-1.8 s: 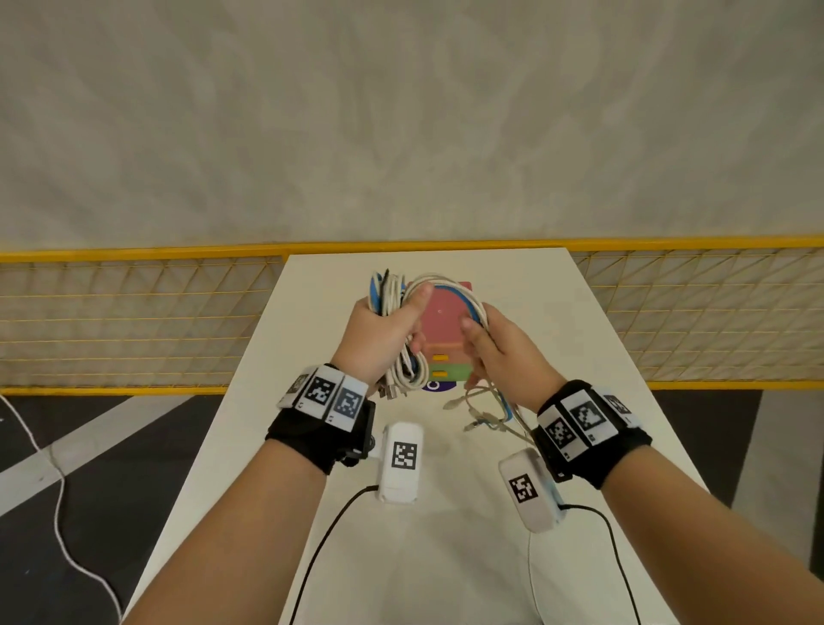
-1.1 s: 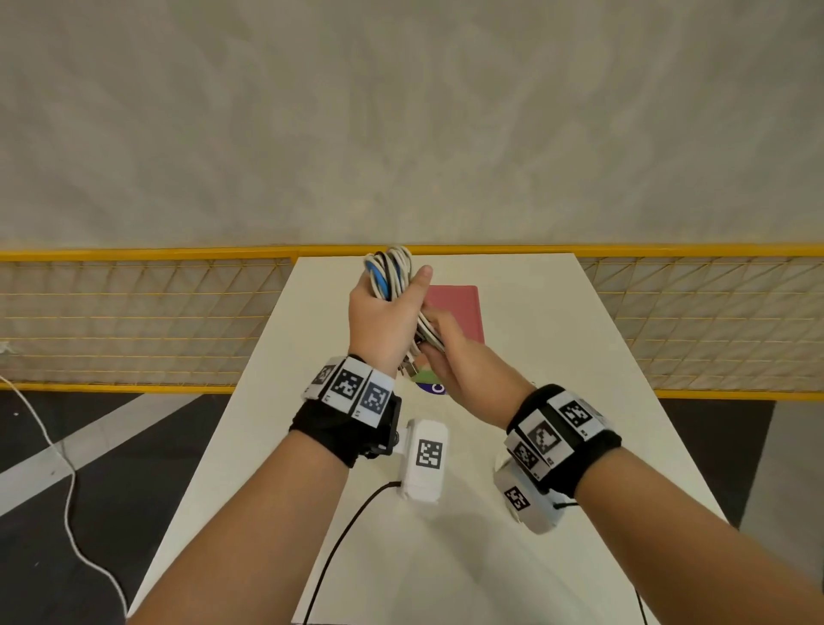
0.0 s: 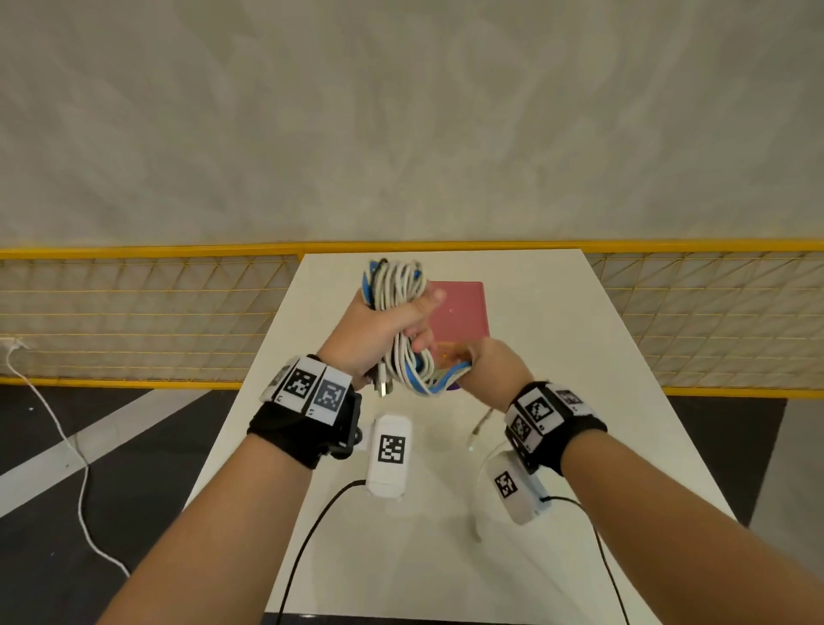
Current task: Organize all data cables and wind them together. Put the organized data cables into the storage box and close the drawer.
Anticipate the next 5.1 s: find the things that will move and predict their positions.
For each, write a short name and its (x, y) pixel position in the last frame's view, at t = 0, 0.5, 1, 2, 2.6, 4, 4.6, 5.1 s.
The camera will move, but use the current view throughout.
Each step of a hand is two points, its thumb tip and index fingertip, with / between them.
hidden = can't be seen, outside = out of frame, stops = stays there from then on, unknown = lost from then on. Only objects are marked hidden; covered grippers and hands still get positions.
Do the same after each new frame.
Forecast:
bundle of white and blue data cables: (402, 325) (427, 362) (433, 359) (407, 321) (425, 346) (448, 341) (420, 349) (411, 360)
green plastic drawer: (455, 373) (455, 373) (455, 373) (455, 373) (455, 373) (455, 373) (455, 373) (439, 329)
left hand: (441, 290)/(433, 302) (467, 371)/(447, 359) (467, 340)/(457, 342) (430, 301)/(426, 303) (448, 342)/(440, 342) (477, 338)/(463, 321) (436, 352)/(432, 339) (423, 373)/(430, 313)
right hand: (452, 375)/(441, 374) (444, 368)/(434, 301) (465, 336)/(467, 353) (468, 364)/(449, 367) (477, 350)/(463, 314) (477, 321)/(472, 327) (495, 345)/(507, 324) (454, 382)/(463, 374)

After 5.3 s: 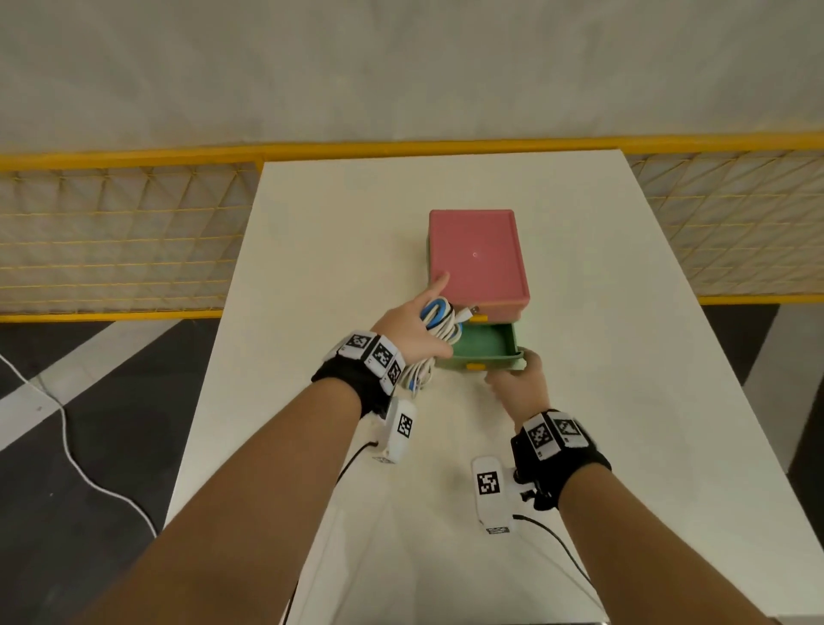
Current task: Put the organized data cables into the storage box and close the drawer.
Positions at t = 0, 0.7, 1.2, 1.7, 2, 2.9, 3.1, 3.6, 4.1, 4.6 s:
bundle of white and blue data cables: (431, 338) (459, 336) (479, 340) (491, 341) (486, 348) stops
green plastic drawer: (482, 347) (480, 368) (486, 361) stops
left hand: (446, 354)/(453, 270) (471, 344)/(468, 316) (480, 345)/(477, 346) (482, 363)/(459, 360) (490, 361)/(457, 332) (498, 371)/(456, 325) (493, 381)/(470, 334) (492, 388)/(490, 386) (502, 381)/(505, 378) (494, 384)/(497, 375)
right hand: (484, 369)/(508, 354) (513, 381)/(520, 336) (510, 382)/(509, 319) (514, 388)/(494, 328) (507, 384)/(488, 332) (522, 382)/(500, 337) (533, 407)/(496, 365) (516, 394)/(517, 391) (517, 380)/(512, 387) (504, 395)/(488, 369)

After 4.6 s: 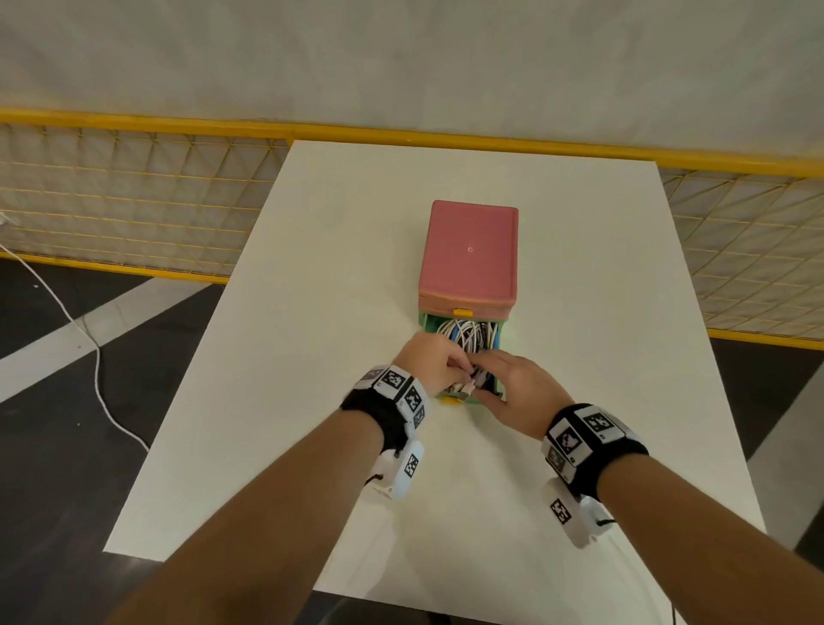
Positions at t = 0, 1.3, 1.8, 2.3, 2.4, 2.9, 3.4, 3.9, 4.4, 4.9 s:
bundle of white and blue data cables: (466, 347) (467, 344) (464, 347) (456, 341) (457, 342) (459, 340) (455, 324) (464, 319) (469, 316) hidden
green plastic drawer: (460, 360) (460, 360) (460, 360) (460, 360) (460, 360) (460, 360) (464, 331) (466, 326) (470, 324) (479, 317)
left hand: (466, 377)/(471, 370) (468, 387)/(471, 379) (463, 371)/(463, 347) (399, 312)/(410, 318) (378, 328)/(392, 329) (474, 251)/(478, 215) (483, 263)/(488, 233) stops
right hand: (474, 390)/(464, 363) (482, 385)/(479, 385) (466, 377)/(468, 341) (454, 382)/(454, 332) (453, 381)/(454, 334) (453, 379)/(456, 333) (472, 360)/(464, 334) (485, 369)/(465, 336) (481, 340)/(531, 291) (475, 325)/(498, 295)

